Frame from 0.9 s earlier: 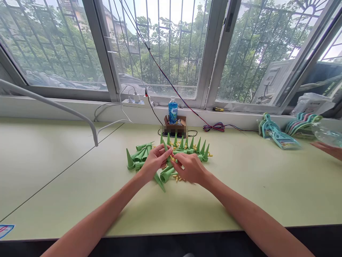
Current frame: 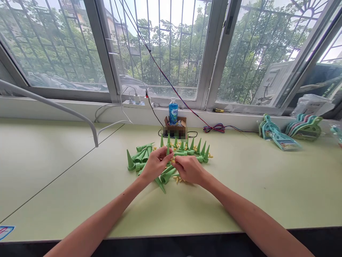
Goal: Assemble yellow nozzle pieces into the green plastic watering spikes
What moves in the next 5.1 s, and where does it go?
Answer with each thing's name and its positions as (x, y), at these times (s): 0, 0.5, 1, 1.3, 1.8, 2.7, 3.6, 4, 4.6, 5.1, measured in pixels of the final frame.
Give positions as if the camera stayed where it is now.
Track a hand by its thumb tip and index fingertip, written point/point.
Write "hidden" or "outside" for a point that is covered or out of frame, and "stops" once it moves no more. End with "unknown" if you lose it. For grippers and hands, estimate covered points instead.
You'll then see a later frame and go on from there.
green plastic watering spike: (168, 152) (167, 152) (168, 152) (169, 153) (169, 153) (170, 159) (171, 160) (170, 164) (170, 164) (171, 155)
small yellow nozzle piece: (173, 161) (173, 160) (173, 160) (174, 159) (175, 159) (172, 163) (174, 166) (173, 168) (172, 168) (173, 164)
right hand: (175, 164)/(180, 169) (174, 163)/(179, 167) (174, 162)/(179, 167) (175, 163)/(179, 167) (175, 162)/(179, 167) (170, 166)/(178, 170) stops

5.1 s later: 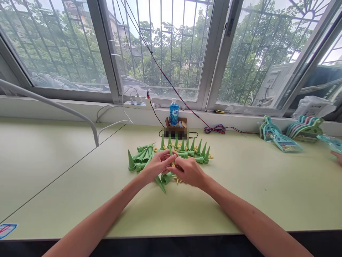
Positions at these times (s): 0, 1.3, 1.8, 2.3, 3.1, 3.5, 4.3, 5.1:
green plastic watering spike: (172, 156) (172, 160) (170, 155) (168, 154) (168, 153) (173, 159) (176, 161) (184, 157)
left hand: (178, 156)/(178, 158) (173, 150)/(175, 159) (178, 156)/(175, 159) (175, 158)/(172, 156) (176, 154)/(172, 156) (174, 151)/(172, 158) (178, 160)/(177, 166) (178, 161)/(178, 165)
right hand: (170, 168)/(178, 171) (170, 169)/(180, 172) (171, 168)/(179, 172) (173, 165)/(178, 169) (172, 164)/(179, 170) (179, 156)/(186, 165) (178, 158)/(177, 160) (190, 147)/(190, 148)

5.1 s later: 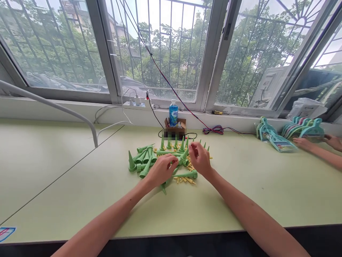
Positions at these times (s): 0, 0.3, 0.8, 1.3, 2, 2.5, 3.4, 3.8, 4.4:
green plastic watering spike: (184, 157) (182, 156) (155, 144) (155, 145) hidden hidden hidden hidden (160, 142)
green plastic watering spike: (144, 148) (144, 148) (144, 148) (144, 148) (144, 148) (142, 150) (139, 147) (144, 136) (176, 152)
left hand: (178, 161)/(178, 165) (180, 167)/(179, 172) (183, 169)/(179, 175) (182, 169)/(181, 174) (182, 169)/(182, 172) (178, 171)/(178, 177) (178, 173)/(180, 178) (181, 167)/(174, 178) (166, 149)/(168, 149)
right hand: (190, 148)/(190, 148) (188, 150)/(188, 150) (158, 135)/(158, 138) (156, 135)/(155, 139) (152, 135)/(151, 136) (146, 152)/(143, 150) (144, 149)/(141, 148) (149, 140)/(148, 139) (183, 152)/(178, 151)

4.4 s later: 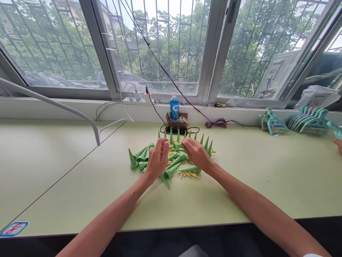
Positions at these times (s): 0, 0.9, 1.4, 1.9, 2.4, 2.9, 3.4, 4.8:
green plastic watering spike: (178, 146) (178, 150) (173, 147) (166, 140) (167, 140) (158, 136) (153, 135) (157, 135)
left hand: (168, 144)/(170, 144) (179, 152)/(178, 152) (175, 150)/(172, 151) (170, 144)/(166, 147) (172, 145)/(168, 148) (165, 140)/(162, 143) (161, 138)/(158, 141) (164, 140)/(161, 143)
right hand: (185, 147)/(180, 146) (180, 151)/(178, 150) (186, 145)/(183, 138) (179, 155)/(175, 154) (186, 155)/(177, 155) (183, 150)/(180, 151) (171, 156)/(169, 158) (171, 155)/(165, 159)

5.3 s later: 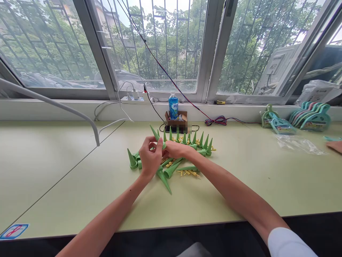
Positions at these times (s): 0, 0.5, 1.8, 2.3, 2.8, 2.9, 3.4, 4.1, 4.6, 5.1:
green plastic watering spike: (155, 133) (155, 134) (170, 141) (170, 141) (172, 141) (173, 143) (174, 146) (170, 144) (170, 146) (172, 148)
left hand: (163, 139)/(160, 141) (162, 139)/(159, 141) (175, 145)/(172, 148) (175, 147)/(171, 148) (175, 147)/(172, 148) (177, 149)/(174, 147) (179, 152)/(175, 147) (175, 148)/(170, 149) (176, 149)/(173, 147) (172, 153)/(175, 146)
right hand: (167, 156)/(165, 159) (165, 156)/(165, 159) (180, 148)/(177, 151) (178, 151)/(176, 152) (180, 149)/(176, 149) (181, 148)/(177, 149) (182, 146)/(179, 148) (179, 150)/(175, 151) (179, 150)/(176, 147) (182, 146)/(179, 143)

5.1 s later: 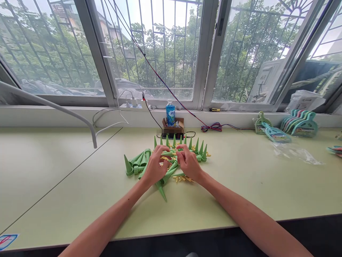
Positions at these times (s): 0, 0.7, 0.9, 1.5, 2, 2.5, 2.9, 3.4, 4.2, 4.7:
green plastic watering spike: (168, 154) (171, 155) (172, 156) (171, 152) (171, 151) (173, 152) (176, 150) (173, 158) (174, 154) (176, 159)
left hand: (168, 160)/(172, 153) (169, 150)/(168, 148) (171, 152)/(171, 149) (172, 154)/(171, 148) (171, 154)/(170, 147) (173, 156)/(173, 149) (173, 156)/(172, 147) (170, 152)/(165, 165) (175, 158)/(177, 153) (173, 155)/(171, 166)
right hand: (178, 153)/(175, 150) (179, 152)/(176, 150) (179, 153)/(176, 149) (177, 153)/(177, 150) (177, 150)/(178, 150) (177, 150)/(181, 162) (181, 146)/(183, 158) (178, 152)/(182, 162) stops

